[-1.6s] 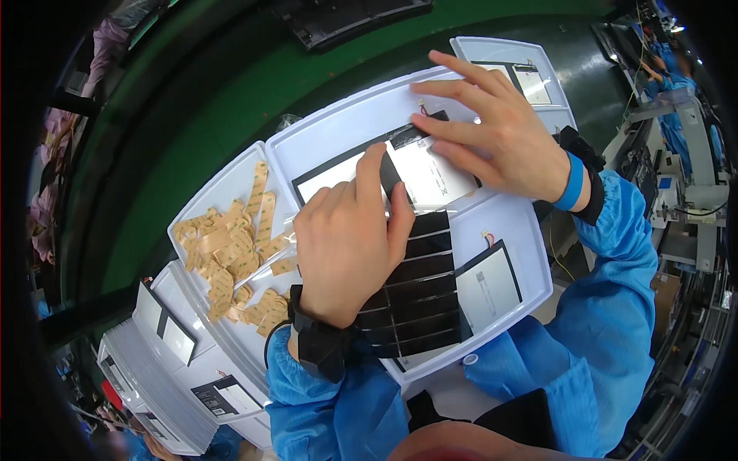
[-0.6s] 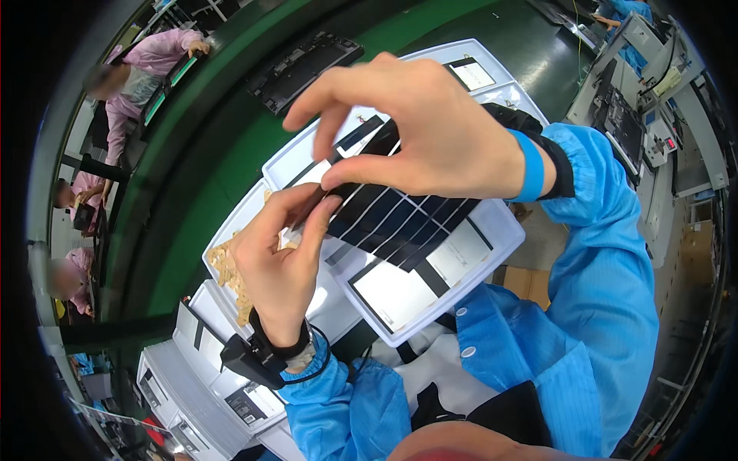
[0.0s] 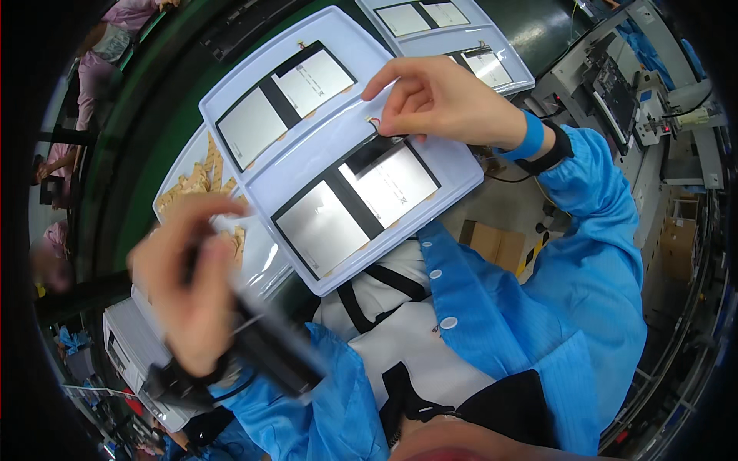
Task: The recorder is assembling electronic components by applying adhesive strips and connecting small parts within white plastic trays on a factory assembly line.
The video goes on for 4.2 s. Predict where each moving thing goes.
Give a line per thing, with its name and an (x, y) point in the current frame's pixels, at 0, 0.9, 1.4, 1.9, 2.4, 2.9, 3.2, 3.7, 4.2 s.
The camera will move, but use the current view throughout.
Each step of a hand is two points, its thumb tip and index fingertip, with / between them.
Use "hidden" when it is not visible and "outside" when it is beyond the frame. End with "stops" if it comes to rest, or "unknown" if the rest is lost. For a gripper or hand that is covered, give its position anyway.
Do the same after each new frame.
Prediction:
clear sheet of black tape strips: (271, 340) (339, 300) (293, 311) (276, 339) (317, 259) (309, 241) (337, 241) (332, 207) (290, 151)
white plastic tray with two batteries: (337, 148) (337, 148) (335, 148) (319, 125) (448, 30) (445, 43) (476, 34) (449, 8) (449, 8)
white plastic tray with two batteries: hidden hidden hidden hidden (337, 149) (307, 123) (320, 129) (305, 146) (302, 150)
black tape strip: (371, 150) (361, 156) (368, 146) (391, 121) (487, 37) (479, 53) hidden hidden hidden
left hand: (226, 238)/(230, 216) (339, 206)/(345, 169) (262, 212)/(254, 232) (228, 201)/(224, 244) (327, 148)/(306, 152) (322, 131)/(303, 129) (349, 120)/(327, 129) (291, 85)/(289, 66) (201, 123)/(187, 124)
right hand: (387, 127)/(368, 100) (381, 139)/(364, 106) (436, 136)/(435, 113) (441, 81)/(441, 68) (520, 31)/(512, 16) (506, 46)/(505, 39) (519, 45)/(517, 39) outside (128, 48)/(139, 40)

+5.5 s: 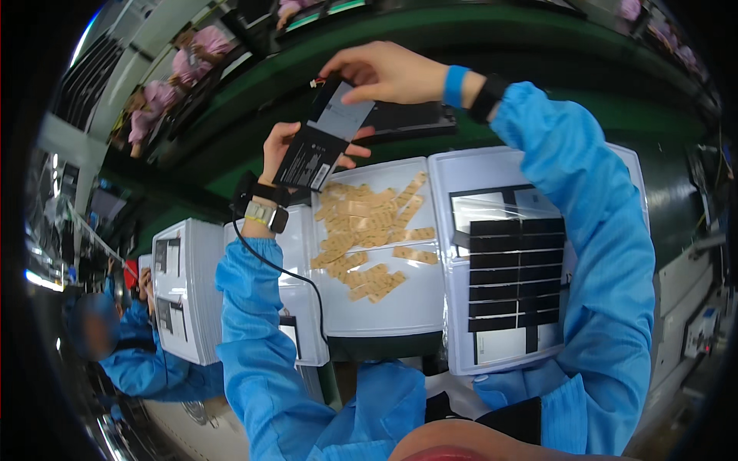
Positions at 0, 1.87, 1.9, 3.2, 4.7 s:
clear sheet of black tape strips: (515, 274) (515, 274) (515, 274) (515, 274) (438, 269)
flat silver and black battery: (326, 133) (374, 123) (375, 123) (320, 126) (247, 170)
black tablet housing: (404, 118) (374, 118) (375, 118) (320, 120) (266, 145)
left hand: (297, 117)/(356, 116) (358, 149)/(346, 103) (358, 150)/(346, 103) (308, 146)/(297, 124) (437, 223)/(415, 207)
right hand: (347, 99)/(326, 75) (415, 141)/(403, 96) (414, 141)/(402, 97) (441, 69)/(436, 53) (466, 187)/(468, 185)

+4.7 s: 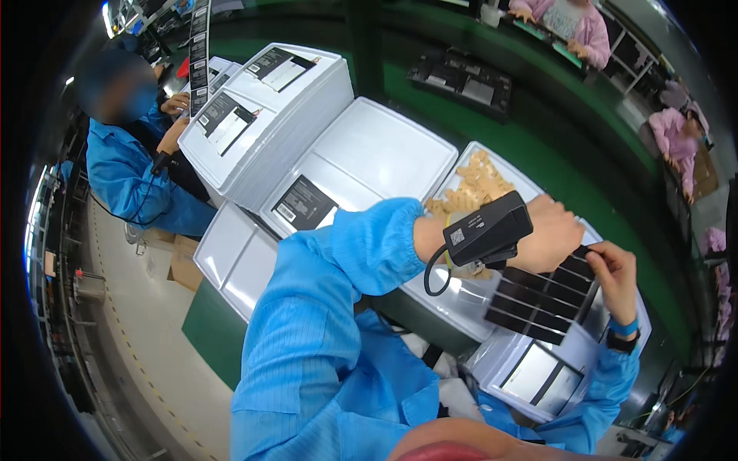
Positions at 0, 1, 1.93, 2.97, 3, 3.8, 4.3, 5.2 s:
clear sheet of black tape strips: (544, 294) (516, 283) (521, 325) (519, 326) (517, 326) (582, 336) (548, 363) (488, 317)
black tape strip: hidden hidden hidden hidden hidden (596, 339) (617, 369) (567, 370)
left hand: (563, 263)/(558, 239) (561, 234)/(546, 244) (570, 297)/(589, 286) (573, 295)/(590, 282) (574, 296)/(591, 282) (583, 283)/(585, 272) (567, 323)/(572, 319) (527, 384)/(557, 368)
right hand: (588, 257)/(586, 256) (655, 295)/(658, 279) (606, 297)/(610, 289) (596, 309)/(605, 296) (592, 312)/(601, 297) (612, 343)/(642, 329) (622, 383)/(646, 361) (572, 368)/(588, 348)

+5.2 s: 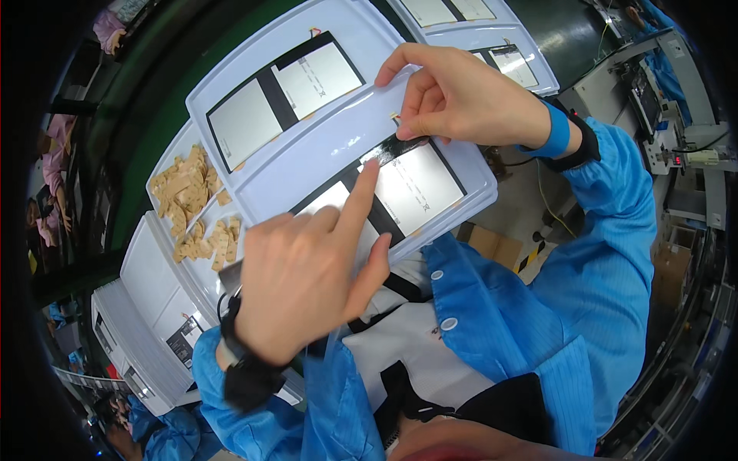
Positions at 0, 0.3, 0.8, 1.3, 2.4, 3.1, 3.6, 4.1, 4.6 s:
clear sheet of black tape strips: (236, 279) (256, 261) (257, 262) (257, 261) (278, 262) (326, 298) (353, 286) (361, 290) (359, 298)
white plastic tray with two batteries: (334, 133) (334, 133) (334, 133) (334, 133) (334, 133) (342, 126) (353, 45) outside (513, 32)
black tape strip: (302, 51) (302, 51) (302, 51) (302, 51) (302, 51) (332, 39) outside hidden hidden
black tape strip: (394, 149) (393, 148) (402, 157) (401, 157) (407, 153) (418, 135) (460, 38) hidden hidden
left hand: (364, 242)/(369, 175) (372, 220)/(365, 156) (370, 224)/(361, 171) (371, 224)/(359, 175) (390, 217)/(371, 166) (301, 213)/(293, 226) (326, 185)/(319, 198) (359, 195)/(346, 205) (361, 197)/(346, 209)
right hand: (405, 132)/(391, 90) (405, 129)/(389, 86) (420, 136)/(396, 90) (417, 138)/(398, 97) (452, 192)/(432, 119) (496, 120)/(487, 83) (524, 74)/(496, 62) (564, 52)/(549, 42) (561, 74)/(550, 69)

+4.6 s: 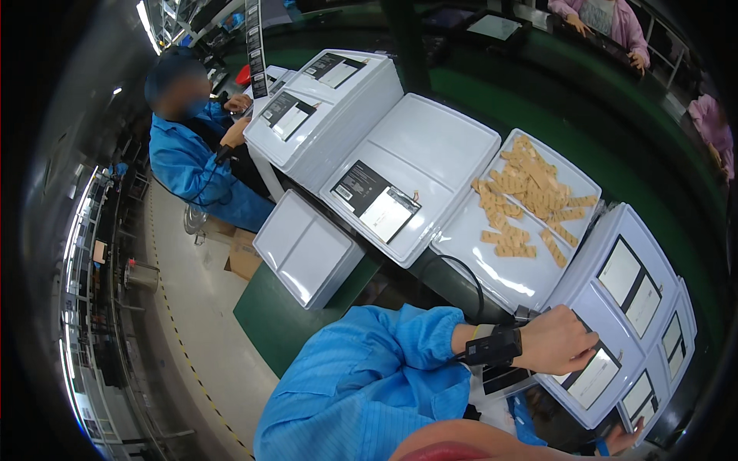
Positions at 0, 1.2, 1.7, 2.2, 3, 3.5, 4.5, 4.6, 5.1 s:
clear sheet of black tape strips: (504, 375) (502, 374) (501, 374) (501, 374) (567, 287) (553, 268) (570, 289) (578, 291) (589, 309)
white plastic tray with two batteries: (662, 371) (664, 348) (658, 347) (657, 348) (670, 350) stops
black tape strip: hidden hidden hidden hidden hidden (586, 258) (612, 256) (620, 259) (655, 287)
left hand: (587, 354)/(574, 346) (584, 349)/(574, 342) (585, 349)/(572, 345) (584, 350)/(573, 345) (568, 225)/(570, 210) (525, 205)/(517, 203) (597, 252)/(594, 233) (598, 251)/(595, 236) (631, 278)/(621, 270)
right hand: (640, 420)/(641, 411) (655, 407)/(658, 405) (643, 418)/(652, 409) (643, 413)/(650, 406) (608, 286)/(616, 255) (602, 271)/(614, 237) (605, 268)/(623, 240) (617, 264)/(634, 240) (667, 294)/(673, 279)

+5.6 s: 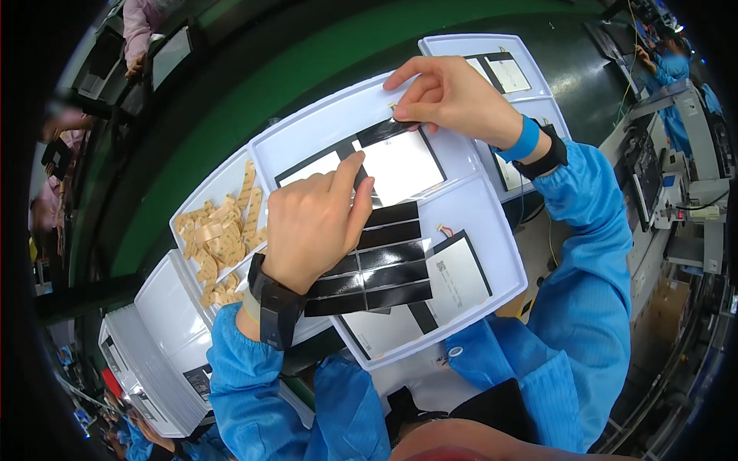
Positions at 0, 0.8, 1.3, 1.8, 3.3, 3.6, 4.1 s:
clear sheet of black tape strips: (363, 263) (370, 259) (370, 250) (337, 300) (389, 370) (400, 362) (411, 330)
black tape strip: hidden hidden hidden (299, 264) (427, 246) (445, 245) (443, 231)
left hand: (362, 183)/(361, 158) (361, 179)/(355, 150) (362, 168)/(336, 130) (286, 279)/(254, 264) (408, 293)/(417, 253) (418, 296)/(414, 252) (426, 274)/(408, 242)
right hand: (399, 115)/(394, 94) (401, 112)/(399, 86) (393, 174)/(378, 142) (318, 269)/(283, 219) (444, 231)/(444, 191) (465, 252)/(444, 221) (492, 241)/(469, 214)

